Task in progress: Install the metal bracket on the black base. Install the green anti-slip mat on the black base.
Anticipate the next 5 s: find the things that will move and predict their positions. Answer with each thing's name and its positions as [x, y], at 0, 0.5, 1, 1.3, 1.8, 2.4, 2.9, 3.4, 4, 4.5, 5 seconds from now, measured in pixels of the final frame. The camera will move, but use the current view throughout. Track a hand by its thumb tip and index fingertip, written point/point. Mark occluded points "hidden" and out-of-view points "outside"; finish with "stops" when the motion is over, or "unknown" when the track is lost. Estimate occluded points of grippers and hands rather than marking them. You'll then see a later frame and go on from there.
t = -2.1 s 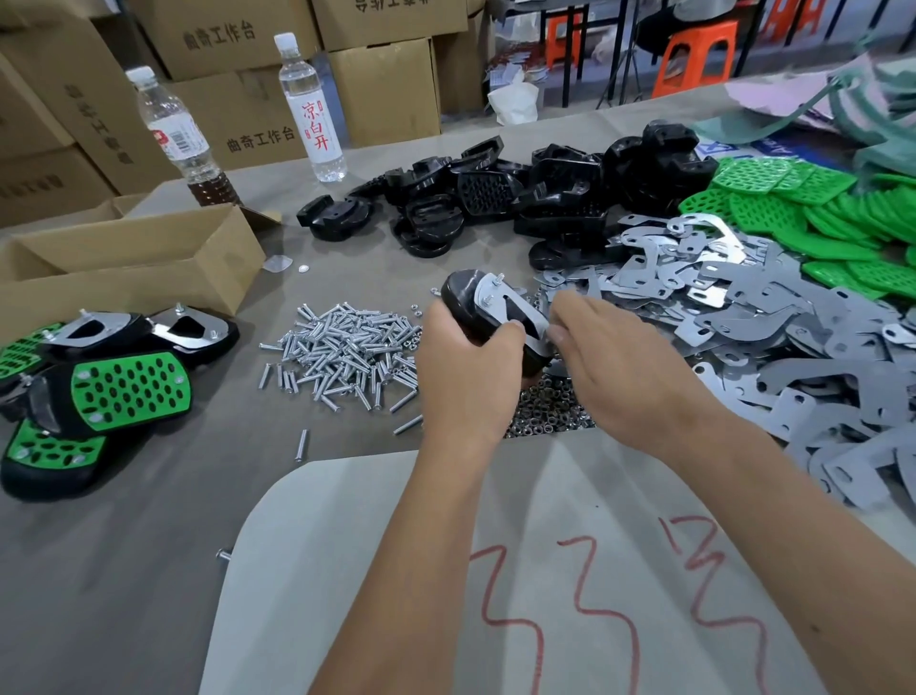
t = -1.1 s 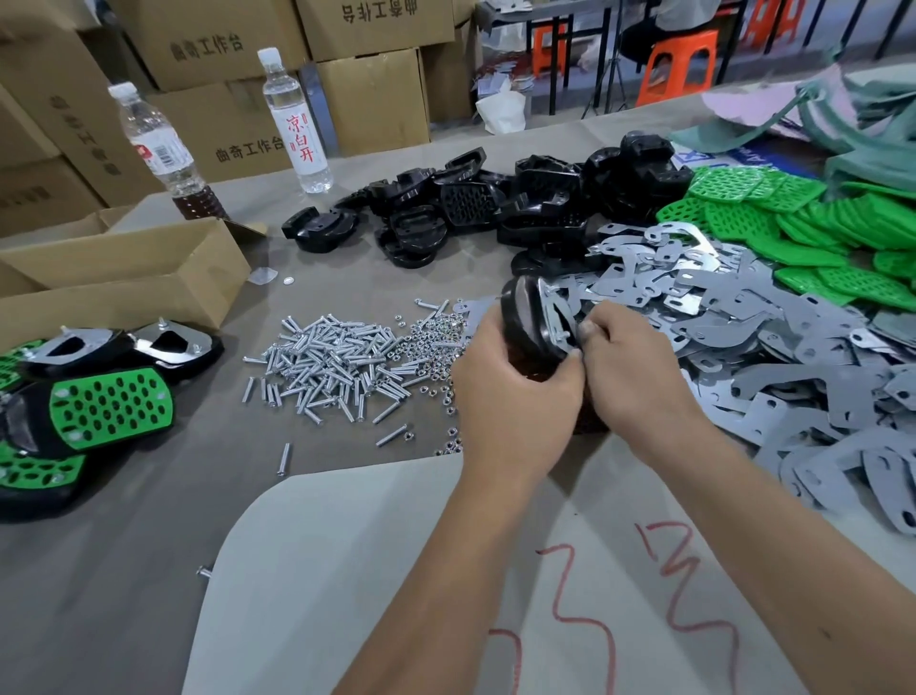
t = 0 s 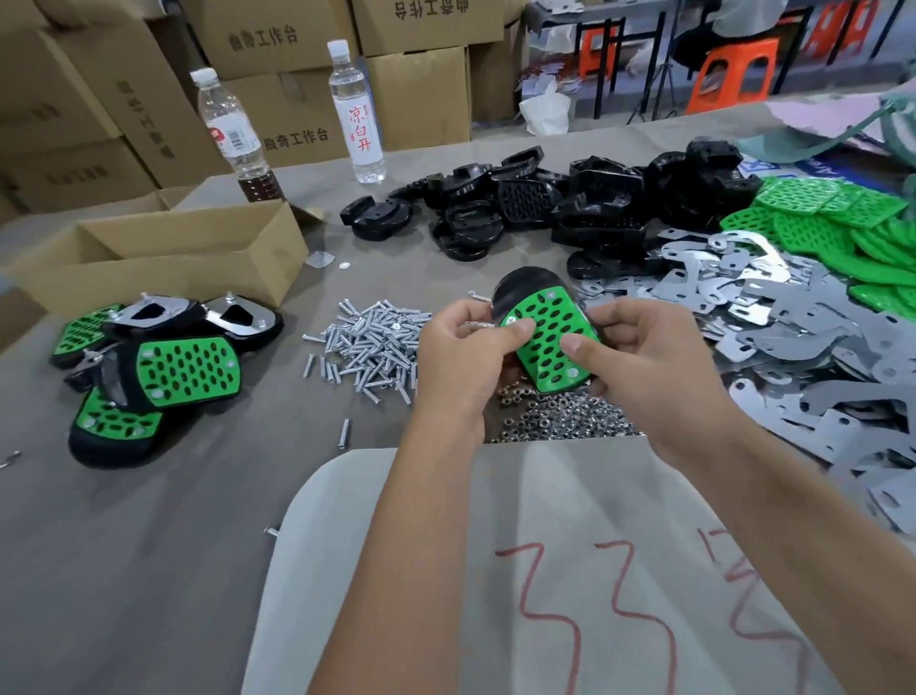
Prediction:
assembled black base with green mat and metal bracket: [545, 330] [362, 368] [169, 409] stops
black plastic base: [608, 264] [608, 264] [608, 264] [587, 258] [592, 256] [743, 283] [702, 323] [564, 360] [555, 321] [569, 327] [564, 331]
green perforated anti-slip mat: hidden hidden hidden hidden hidden hidden [886, 208] [602, 311] [625, 301] [593, 321] [584, 324]
right hand: [562, 338]/[568, 331] [255, 371]/[248, 356] [460, 262]/[460, 269] [579, 271]/[596, 242] [615, 213]/[607, 249] [803, 231]/[807, 258] outside [624, 310]/[614, 301] [633, 300]/[640, 300] [593, 326]/[609, 275] [580, 331]/[601, 288]

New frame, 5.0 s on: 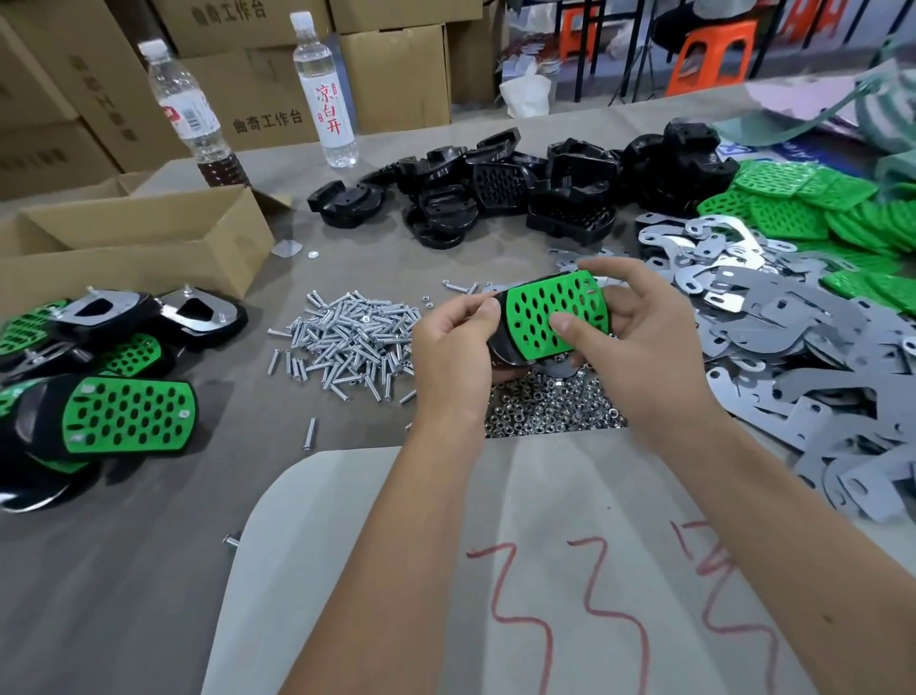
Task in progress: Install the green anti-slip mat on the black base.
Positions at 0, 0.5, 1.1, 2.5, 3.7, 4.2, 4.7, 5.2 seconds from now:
black plastic base: [537, 321] [518, 320] [538, 326] [537, 329] [535, 320] [549, 318] stops
green perforated anti-slip mat: [557, 314] [569, 297] [561, 319] [551, 322] [548, 317] [563, 313] [563, 320] [568, 320]
left hand: [491, 306]/[515, 305] [484, 297]/[509, 302] [494, 297]/[530, 293] [494, 296]/[527, 315] [526, 302]/[530, 307] [538, 300]/[548, 301] [540, 302]/[548, 302] [545, 304]/[550, 305]
right hand: [553, 321]/[574, 276] [572, 305]/[570, 284] [548, 327]/[555, 280] [542, 332]/[592, 312] [603, 272]/[550, 300] [595, 291]/[550, 301] [584, 314]/[559, 295] [584, 306]/[551, 292]

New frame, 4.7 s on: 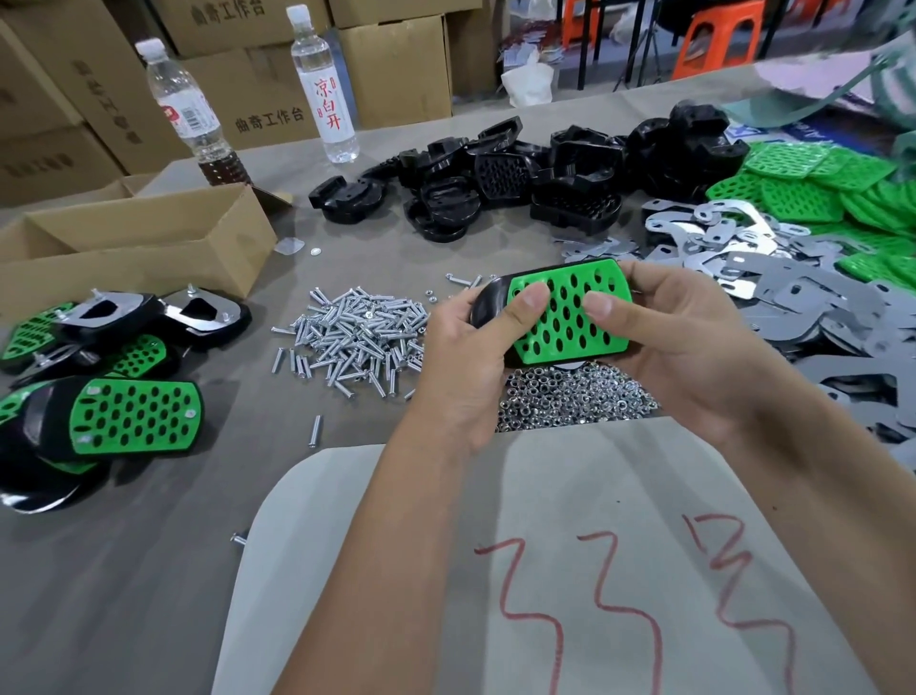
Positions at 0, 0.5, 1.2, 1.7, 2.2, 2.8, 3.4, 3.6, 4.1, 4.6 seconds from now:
black plastic base: [551, 314] [557, 314] [538, 302] [534, 307] [551, 320] [544, 303] [539, 286] [547, 284] [552, 274] [549, 271]
green perforated anti-slip mat: [568, 311] [574, 311] [554, 297] [552, 304] [566, 318] [561, 305] [542, 302] [550, 299] [553, 289] [549, 284]
left hand: [545, 292]/[552, 292] [550, 294]/[555, 295] [530, 287]/[537, 286] [531, 287]/[522, 294] [546, 299]/[535, 306] [536, 291]/[535, 293] [518, 297]/[516, 292] [536, 299]/[531, 291] [552, 328]/[542, 304] [542, 312]/[541, 299]
right hand: [590, 304]/[564, 285] [590, 296]/[556, 283] [601, 281]/[558, 276] [604, 266]/[563, 280] [574, 318]/[574, 294] [576, 300]/[570, 279] [566, 307]/[548, 301] [572, 306]/[561, 297] [578, 299]/[562, 293] [574, 302]/[559, 289]

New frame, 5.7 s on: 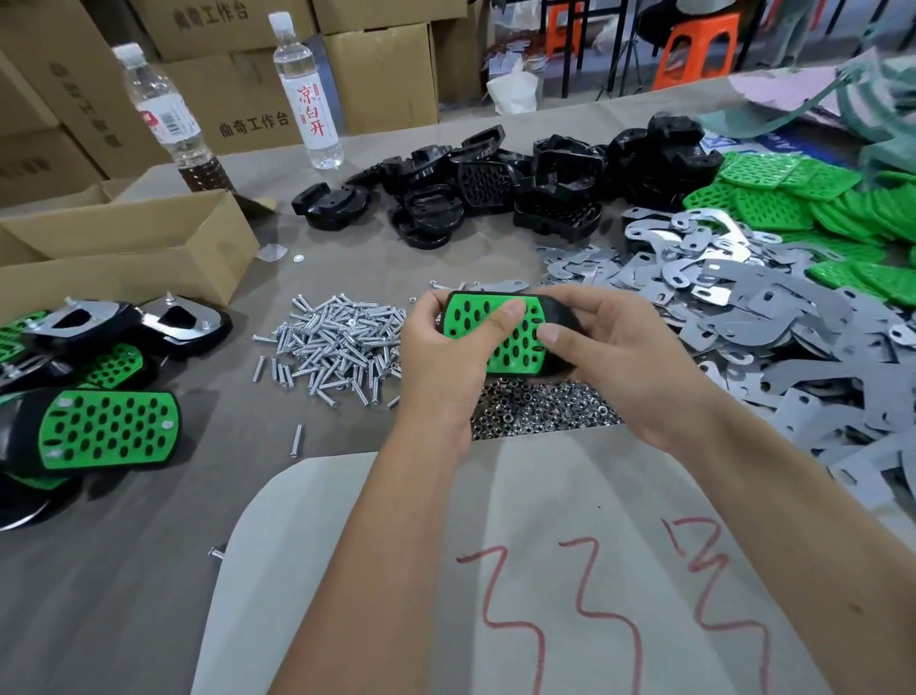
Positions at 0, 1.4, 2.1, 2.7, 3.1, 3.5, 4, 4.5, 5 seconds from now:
black plastic base: [508, 334] [319, 320] [362, 311] [489, 327] [506, 335] [507, 332] stops
green perforated anti-slip mat: [494, 334] [324, 332] [366, 325] [490, 345] [509, 352] [510, 349] stops
silver screw: hidden hidden [453, 322] [523, 307] [531, 316] stops
left hand: [518, 306]/[487, 308] [296, 288]/[275, 312] [348, 279]/[329, 305] [481, 292]/[477, 313] [508, 297]/[489, 303] [495, 299]/[488, 317] [490, 290]/[481, 302] stops
right hand: [541, 332]/[523, 306] [374, 350]/[382, 314] [452, 300]/[449, 324] [542, 305]/[541, 307] [540, 316]/[549, 329] [532, 313]/[548, 310] [545, 309]/[564, 354] [541, 309]/[567, 350] [537, 317]/[532, 340]

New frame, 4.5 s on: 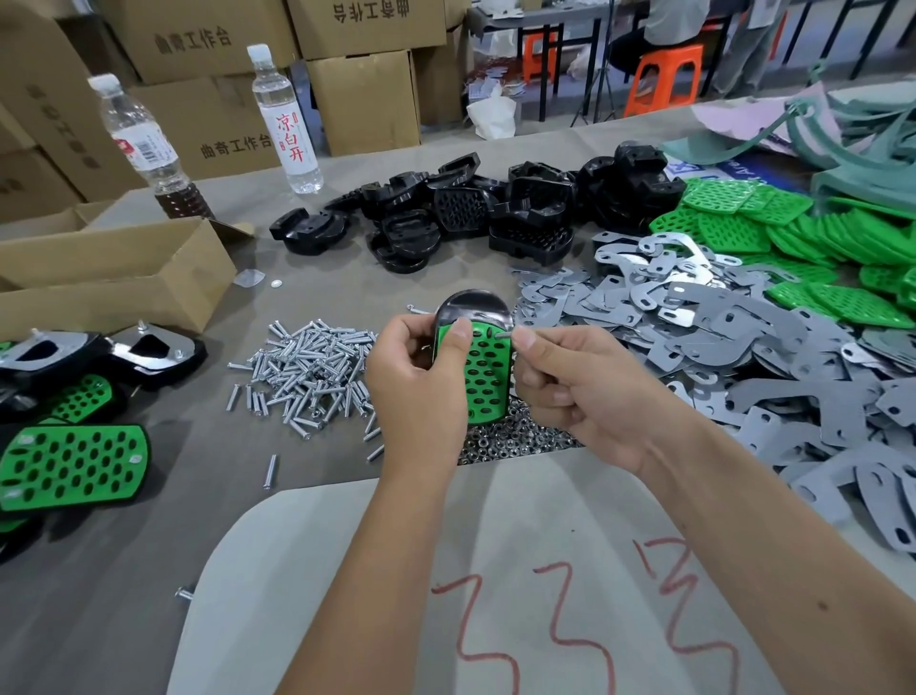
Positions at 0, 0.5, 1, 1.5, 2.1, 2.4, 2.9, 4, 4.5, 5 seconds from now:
black plastic base: [475, 354] [478, 353] [493, 359] [464, 367] [470, 356] [492, 350] [501, 332] [477, 342] [389, 339] [430, 336]
green perforated anti-slip mat: [477, 371] [479, 370] [496, 377] [471, 381] [478, 366] [504, 354] [520, 336] [491, 347] [404, 341] [442, 338]
silver screw: [507, 338] [508, 339] hidden hidden [478, 326] [494, 321] hidden [477, 316] [384, 312] [420, 305]
silver screw: hidden hidden hidden hidden hidden hidden hidden hidden [427, 315] [506, 345]
left hand: [462, 319]/[453, 325] [466, 320]/[453, 325] [510, 326]/[478, 336] [488, 335]/[475, 329] [434, 325]/[450, 311] [457, 346]/[444, 346] [494, 342]/[479, 349] [474, 322]/[446, 338] [351, 322]/[355, 339] [389, 328]/[388, 334]
right hand: [512, 335]/[538, 375] [508, 342]/[504, 365] [509, 334]/[533, 367] [563, 351]/[530, 320] [553, 333]/[555, 321] [532, 303]/[541, 322] [527, 320]/[527, 319] [505, 294]/[491, 316] [438, 313]/[439, 311] [504, 356]/[507, 350]

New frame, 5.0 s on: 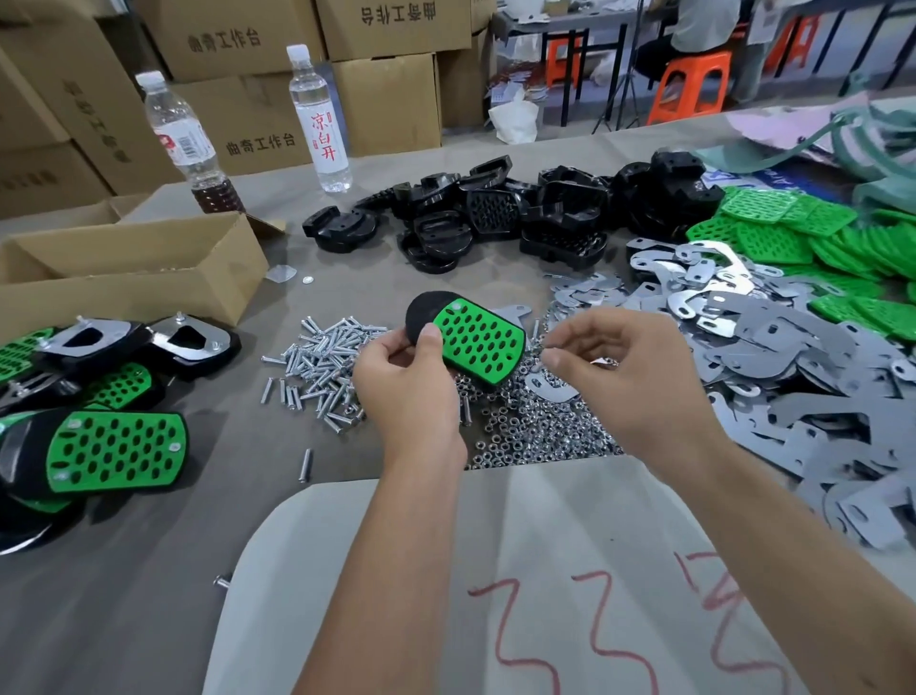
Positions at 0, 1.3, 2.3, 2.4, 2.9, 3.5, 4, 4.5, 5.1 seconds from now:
black plastic base: [465, 337] [493, 325] [498, 325] [506, 325] [561, 320] [669, 361] [589, 364] [503, 358] [504, 361]
green perforated anti-slip mat: [477, 340] [506, 330] [511, 330] [518, 330] hidden hidden hidden hidden hidden
silver screw: [457, 305] [489, 292] [492, 289] [498, 292] hidden hidden hidden hidden hidden
silver screw: [545, 348] [542, 343] hidden hidden hidden [704, 389] [609, 408] hidden hidden
flat curved metal bracket: hidden hidden hidden hidden [848, 412] [865, 418] [776, 393] [556, 368] [540, 368]
left hand: [424, 327]/[423, 333] [453, 319]/[448, 322] [458, 316]/[452, 317] [462, 317]/[457, 318] [560, 292]/[568, 304] [696, 354]/[674, 339] [607, 361]/[614, 341] [532, 363]/[534, 338] [522, 363]/[531, 331]
right hand: [542, 359]/[547, 353] [540, 340]/[550, 345] [544, 347]/[534, 332] [550, 351]/[542, 336] [605, 357]/[593, 315] [868, 408]/outside [769, 380]/[751, 383] [536, 329]/[533, 342] [525, 352]/[552, 347]

